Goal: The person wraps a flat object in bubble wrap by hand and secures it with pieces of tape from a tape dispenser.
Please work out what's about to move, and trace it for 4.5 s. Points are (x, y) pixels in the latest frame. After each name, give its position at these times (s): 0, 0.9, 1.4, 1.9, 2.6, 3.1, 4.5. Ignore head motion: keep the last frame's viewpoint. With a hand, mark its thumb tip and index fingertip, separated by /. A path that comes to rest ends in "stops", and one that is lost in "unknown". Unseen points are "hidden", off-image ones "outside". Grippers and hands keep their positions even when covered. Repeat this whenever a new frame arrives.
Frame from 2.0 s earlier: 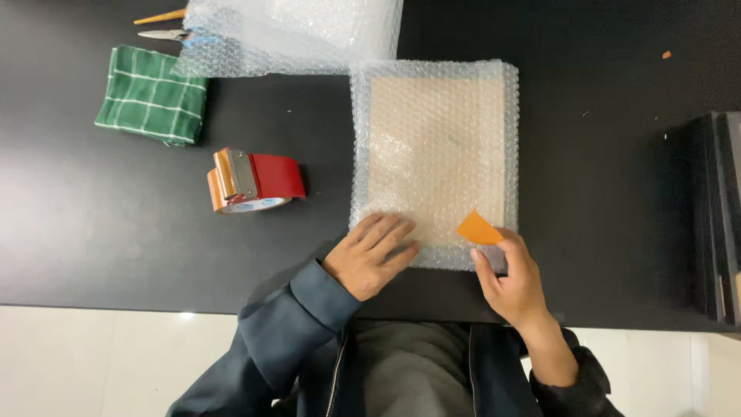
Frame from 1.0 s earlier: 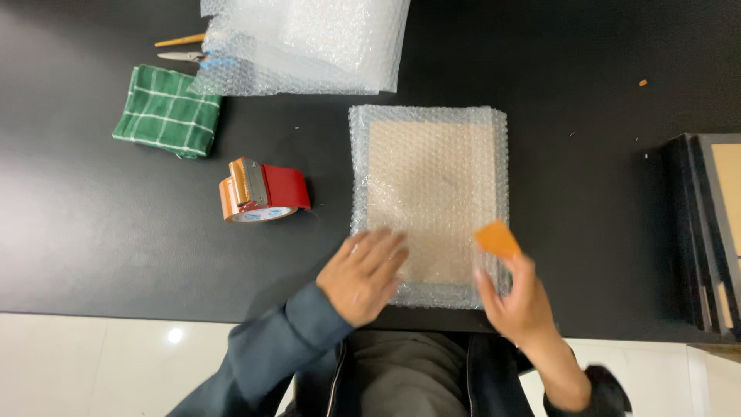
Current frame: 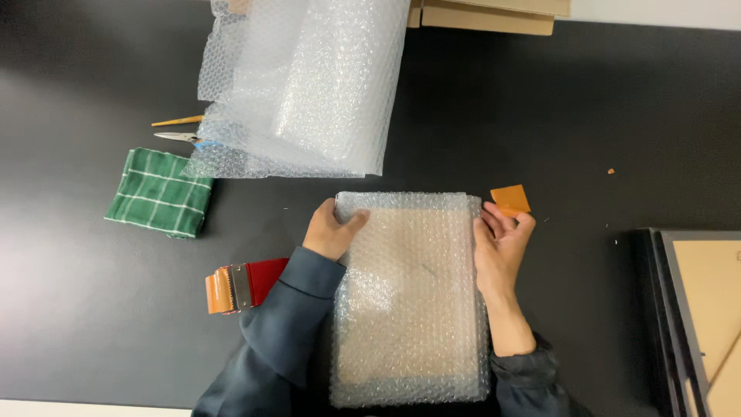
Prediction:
piece of brown tape: (509, 199) (419, 172) (420, 172) (423, 175) (427, 186) (410, 203) (418, 202)
left hand: (365, 219)/(345, 213) (375, 196)/(370, 194) (379, 197)/(376, 199) (395, 200)/(391, 203) (398, 200)/(398, 203) (395, 201)/(398, 202) (407, 201)/(396, 197)
right hand: (478, 221)/(514, 214) (418, 201)/(428, 173) (418, 199)/(428, 176) (423, 202)/(431, 174) (424, 176)/(429, 183) (401, 222)/(412, 207) (435, 210)/(428, 188)

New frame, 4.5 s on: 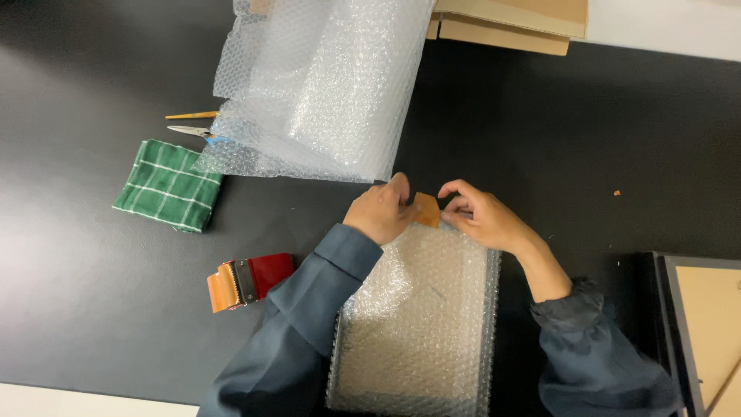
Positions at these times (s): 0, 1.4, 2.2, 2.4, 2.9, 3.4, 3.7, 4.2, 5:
bubble-wrapped picture frame: (415, 313) (414, 321) (419, 289) stops
red tape dispenser with brown tape roll: (248, 281) (248, 281) (248, 281) (248, 281) (248, 281) (248, 281) (248, 281) (248, 276) (266, 269)
piece of brown tape: (426, 210) (423, 231) (426, 203) (425, 202) stops
left hand: (416, 208)/(405, 203) (422, 230)/(409, 235) (411, 205)/(411, 190) (428, 231)/(432, 202) (421, 262)/(412, 219) (347, 374)/(362, 350) (175, 324)/(169, 322) (205, 274)/(212, 255) (238, 259)/(238, 252)
right hand: (443, 219)/(437, 197) (429, 240)/(435, 242) (432, 208)/(436, 195) (448, 210)/(450, 187) (437, 257)/(452, 220) (416, 289)/(418, 263) (299, 295)/(291, 284) (238, 314)/(232, 244) (276, 288)/(254, 231)

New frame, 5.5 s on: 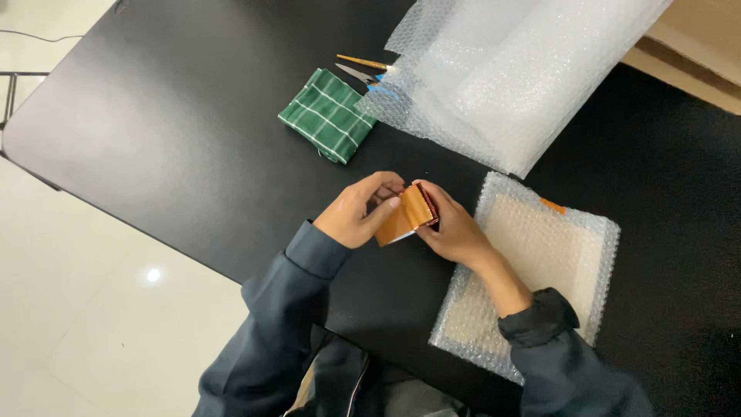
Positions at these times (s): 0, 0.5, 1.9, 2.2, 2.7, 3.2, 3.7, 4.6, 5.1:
red tape dispenser with brown tape roll: (405, 214) (480, 204) (532, 264) stops
left hand: (397, 201)/(401, 183) (457, 203)/(455, 191) (550, 315)/(532, 286) (551, 318)/(535, 288) (556, 318)/(540, 290) (560, 315)/(541, 292) stops
right hand: (413, 232)/(416, 184) (480, 212)/(485, 207) (618, 236)/(612, 242) (616, 240)/(617, 244) (619, 243)/(624, 235) (615, 246)/(624, 246) (615, 246)/(618, 254) (620, 246)/(622, 249) (625, 252)/(617, 259)

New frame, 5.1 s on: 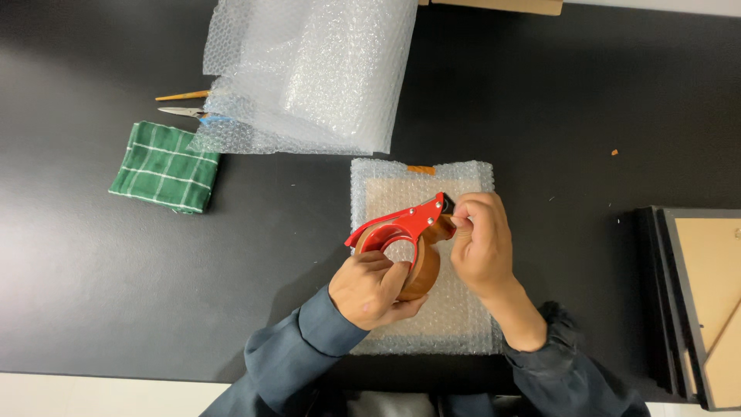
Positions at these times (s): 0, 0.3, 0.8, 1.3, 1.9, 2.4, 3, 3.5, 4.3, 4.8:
red tape dispenser with brown tape roll: (402, 244) (405, 245) (399, 249) (396, 246) (397, 249) (389, 245) (396, 258) (395, 263) (388, 260) (386, 263)
left hand: (424, 293)/(401, 281) (425, 294)/(403, 282) (417, 300)/(395, 279) (415, 298)/(391, 271) (415, 301)/(388, 277) (406, 289)/(384, 263) (409, 313)/(386, 288) (409, 323)/(386, 296) (403, 313)/(368, 296) (401, 309)/(369, 298)
right hand: (457, 211)/(458, 219) (460, 212)/(457, 220) (464, 193)/(466, 190) (453, 192)/(440, 185) (444, 199)/(441, 193) (466, 205)/(463, 207) (465, 189)/(465, 185) (476, 200)/(479, 199) (462, 236)/(465, 237) (448, 275)/(444, 279)

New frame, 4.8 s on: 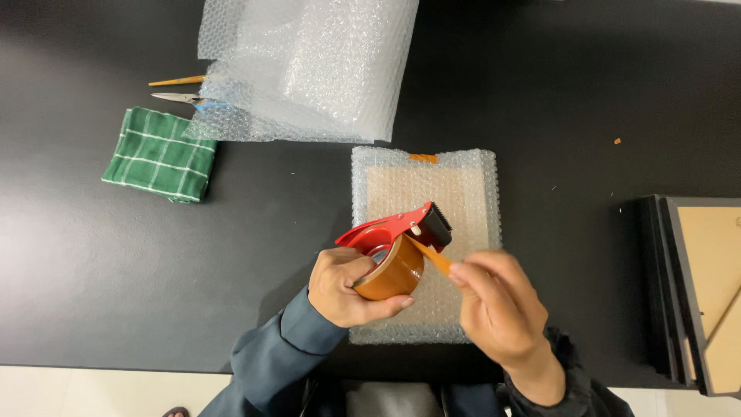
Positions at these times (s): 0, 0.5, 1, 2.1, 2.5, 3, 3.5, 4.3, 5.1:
red tape dispenser with brown tape roll: (391, 251) (398, 268) (393, 257) (394, 280) (388, 276) (389, 274) (389, 276) (390, 259) (393, 244)
left hand: (406, 298)/(374, 287) (397, 317)/(383, 305) (401, 297)/(383, 288) (392, 315)/(355, 309) (392, 315)/(362, 302) (394, 316)/(365, 300) (393, 319)/(362, 306) (375, 279)/(364, 278) (373, 258)/(369, 253)
right hand: (456, 262)/(452, 267) (489, 220)/(492, 224) (495, 236)/(494, 247) (441, 224)/(428, 219) (469, 222)/(462, 213) (483, 225)/(481, 215) (463, 219)/(460, 214) (434, 211)/(425, 212) (441, 190)/(434, 206)

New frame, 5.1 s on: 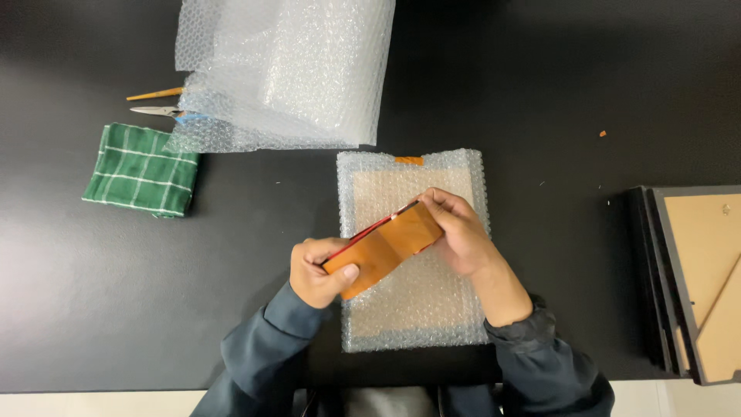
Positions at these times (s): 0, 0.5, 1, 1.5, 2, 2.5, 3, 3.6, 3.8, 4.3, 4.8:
red tape dispenser with brown tape roll: (379, 251) (388, 241) (382, 241) (381, 243) (382, 242) (373, 250) (371, 244) (364, 253) (362, 251) (362, 250) (365, 263)
small torn piece of brown tape: hidden hidden hidden hidden hidden (426, 216) (456, 203) (432, 222) (431, 226) (427, 218) (429, 230)
left hand: (358, 267)/(355, 261) (362, 266)/(375, 237) (364, 242)/(356, 257) (364, 244)/(356, 259) (363, 244)/(356, 257) (354, 251)/(347, 263) (350, 246)/(347, 255) (344, 258)/(341, 263) (341, 256)/(337, 261) (342, 258)/(337, 266) (349, 275)/(340, 281)
right hand: (423, 195)/(417, 211) (429, 188)/(430, 205) (423, 192)/(425, 211) (423, 193)/(424, 212) (422, 194)/(424, 210) (416, 212)/(411, 211) (461, 211)/(459, 191) (424, 236)/(433, 216) (417, 231)/(429, 221) (420, 227)/(430, 214) (417, 237)/(425, 227)

